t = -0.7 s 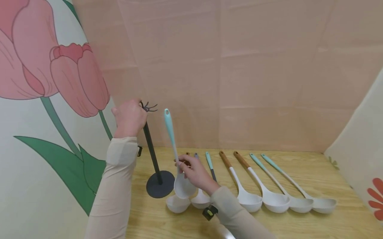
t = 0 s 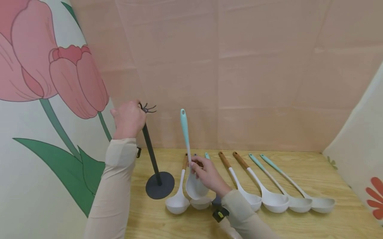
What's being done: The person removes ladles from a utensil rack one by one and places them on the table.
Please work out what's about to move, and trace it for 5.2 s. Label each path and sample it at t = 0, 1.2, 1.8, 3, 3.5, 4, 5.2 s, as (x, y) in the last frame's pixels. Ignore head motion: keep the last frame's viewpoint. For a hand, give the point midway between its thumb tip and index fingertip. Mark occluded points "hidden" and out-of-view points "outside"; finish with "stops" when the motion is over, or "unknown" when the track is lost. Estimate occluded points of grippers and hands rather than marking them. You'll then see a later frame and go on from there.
white ladle with teal handle: (190, 155) (213, 160) (232, 160) (285, 163) (313, 162) (324, 165) hidden
right hand: (195, 163) (220, 167) (238, 167) (293, 166) (322, 164) (333, 167) unknown

